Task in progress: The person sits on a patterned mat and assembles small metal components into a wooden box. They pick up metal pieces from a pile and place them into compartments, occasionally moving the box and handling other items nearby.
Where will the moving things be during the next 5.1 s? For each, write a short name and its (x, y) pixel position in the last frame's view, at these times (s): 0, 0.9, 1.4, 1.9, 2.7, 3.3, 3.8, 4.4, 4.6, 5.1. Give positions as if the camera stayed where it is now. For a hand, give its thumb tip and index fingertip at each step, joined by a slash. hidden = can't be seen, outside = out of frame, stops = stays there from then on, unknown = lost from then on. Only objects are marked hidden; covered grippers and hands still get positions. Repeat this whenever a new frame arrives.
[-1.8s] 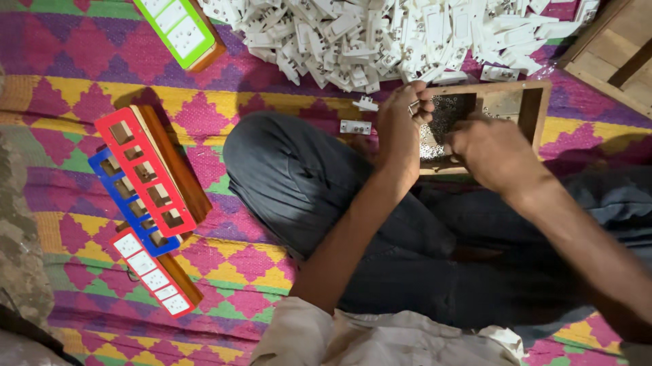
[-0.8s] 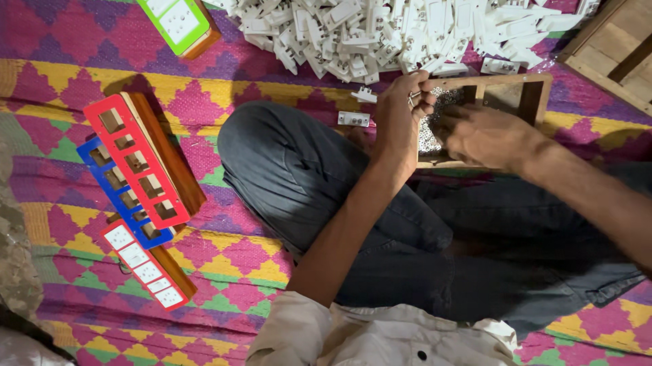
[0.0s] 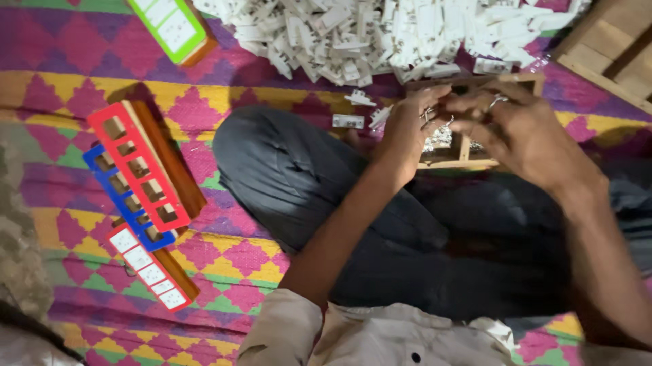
handful of small metal screws: (427, 115) (440, 132) (458, 138) (464, 132) (450, 134) (463, 145) (452, 140) (453, 139) (453, 139) (427, 113)
left hand: (423, 93)/(442, 89) (442, 110)/(461, 110) (452, 120)/(476, 116) (463, 121)/(480, 120) (481, 130)/(475, 121) (456, 120)/(477, 130) (452, 123)/(475, 123) (459, 114)/(487, 113) (453, 104)/(469, 117) (418, 67)/(457, 64)
right hand: (464, 127)/(466, 105) (496, 133)/(489, 124) (556, 104)/(494, 119) (504, 133)/(498, 116) (535, 114)/(503, 110) (504, 130)/(490, 120) (482, 139)/(473, 135) (462, 139)/(461, 133) (518, 118)/(514, 118) (553, 111)/(559, 105)

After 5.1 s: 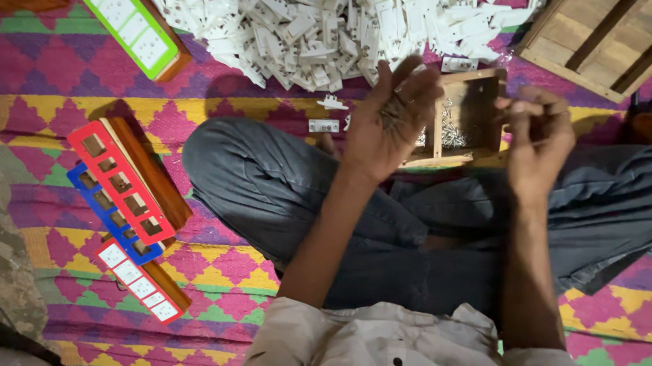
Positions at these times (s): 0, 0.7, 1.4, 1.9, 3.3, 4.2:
handful of small metal screws: (393, 114) (403, 127) (414, 134) (414, 138) (446, 153) (407, 132)
left hand: (382, 70)/(417, 65) (398, 87)/(444, 88) (406, 87)/(453, 100) (415, 94)/(453, 92) (463, 110)/(513, 103) (400, 82)/(456, 80)
right hand: (521, 105)/(526, 98) (452, 138)/(456, 118) (494, 128)/(474, 121) (537, 97)/(484, 108) (552, 163)/(479, 143) (450, 147)/(455, 130)

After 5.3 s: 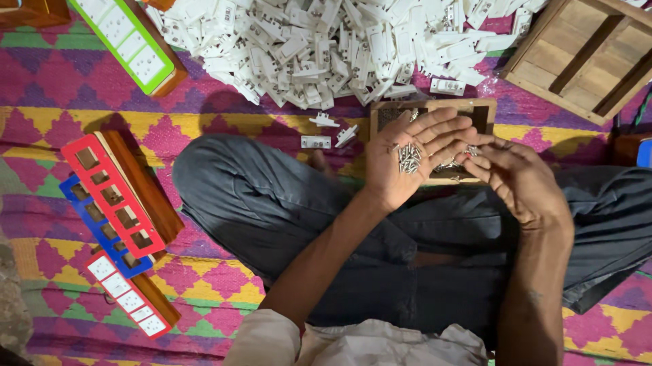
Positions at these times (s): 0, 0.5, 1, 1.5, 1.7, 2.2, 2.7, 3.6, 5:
handful of small metal screws: (409, 159) (407, 158) (411, 160) (428, 168) (396, 152) (399, 158) (404, 157) (405, 157) (422, 169)
left hand: (406, 112)/(453, 117) (407, 114)/(447, 112) (410, 115)/(454, 116) (431, 124)/(479, 134) (411, 113)/(431, 101) (408, 129)/(440, 112) (413, 125)/(434, 128) (410, 118)/(443, 110) (422, 114)/(478, 120)
right hand: (490, 150)/(473, 142) (486, 144)/(469, 136) (485, 158)/(471, 146) (556, 147)/(546, 133) (497, 127)/(484, 119) (445, 162)/(442, 144) (455, 157)/(453, 148) (498, 144)/(477, 133) (468, 163)/(464, 138)

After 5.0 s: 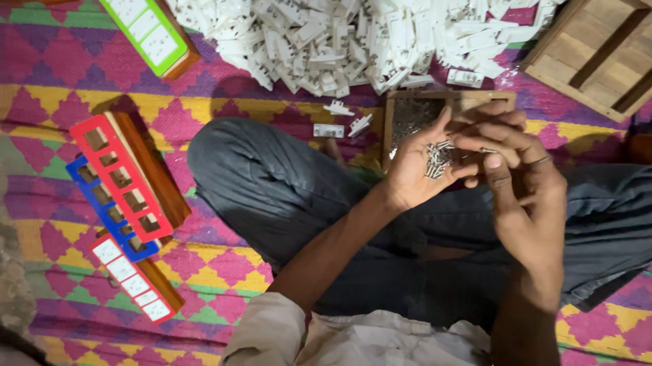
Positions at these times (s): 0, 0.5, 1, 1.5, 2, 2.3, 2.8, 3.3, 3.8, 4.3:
handful of small metal screws: (438, 160) (432, 156) (418, 149) (420, 143) (420, 147) (420, 146) (424, 147) (423, 152) (437, 163) (442, 176)
left hand: (441, 103)/(499, 111) (456, 121)/(490, 98) (433, 119)/(462, 103) (433, 111)/(459, 100) (433, 115)/(459, 102) (431, 114)/(459, 102) (435, 111)/(464, 103) (439, 117)/(463, 105) (451, 124)/(486, 124) (466, 136)/(499, 149)
right hand: (488, 153)/(485, 128) (540, 132)/(545, 123) (460, 161)/(462, 157) (472, 145)/(469, 137) (513, 118)/(477, 124) (508, 118)/(482, 141) (510, 116)/(476, 134) (501, 151)/(477, 142) (476, 166)/(456, 158) (463, 180)/(452, 161)

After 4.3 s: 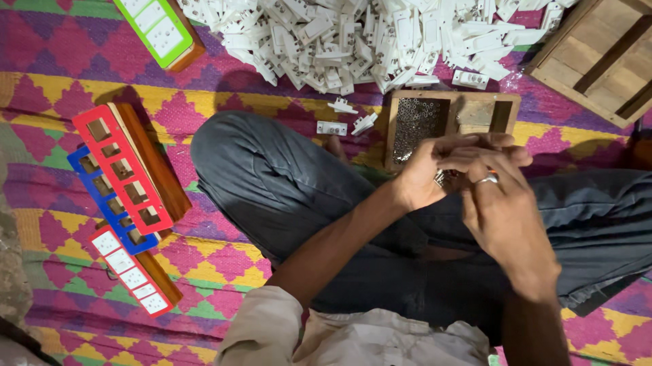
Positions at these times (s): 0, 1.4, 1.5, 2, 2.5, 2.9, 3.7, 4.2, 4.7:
handful of small metal screws: (444, 177) (412, 138) (412, 137) (403, 138) (399, 142) (400, 141) (406, 139) (411, 140) (412, 139)
left hand: (469, 138)/(502, 151) (406, 108)/(419, 125) (406, 110)/(418, 125) (402, 115)/(411, 122) (397, 119)/(408, 125) (399, 118)/(410, 125) (405, 117)/(416, 123) (414, 117)/(422, 125) (414, 116)/(425, 124)
right hand: (465, 181)/(456, 162) (462, 134)/(466, 122) (458, 134)/(462, 121) (479, 122)/(467, 121) (450, 137)/(455, 128) (472, 125)/(464, 120) (474, 139)/(472, 134) (444, 152)/(451, 139) (447, 144)/(464, 141)

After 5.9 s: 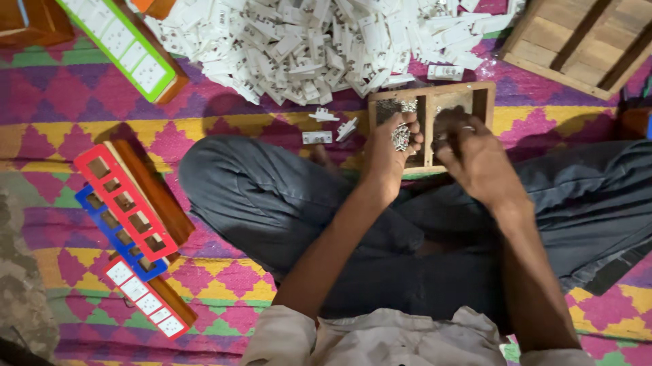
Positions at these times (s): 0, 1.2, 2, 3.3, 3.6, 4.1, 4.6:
handful of small metal screws: (401, 136) (411, 137) (410, 137) (414, 137) stops
left hand: (398, 115)/(413, 119) (406, 117)/(425, 115) (412, 118)/(429, 117) (410, 125)/(434, 116) (412, 124)/(434, 117) stops
right hand: (444, 151)/(448, 139) (465, 148)/(469, 143) (486, 129)/(485, 116) (547, 96)/(536, 121) (490, 142)/(487, 145) (483, 138)/(476, 132) (461, 137)/(471, 145)

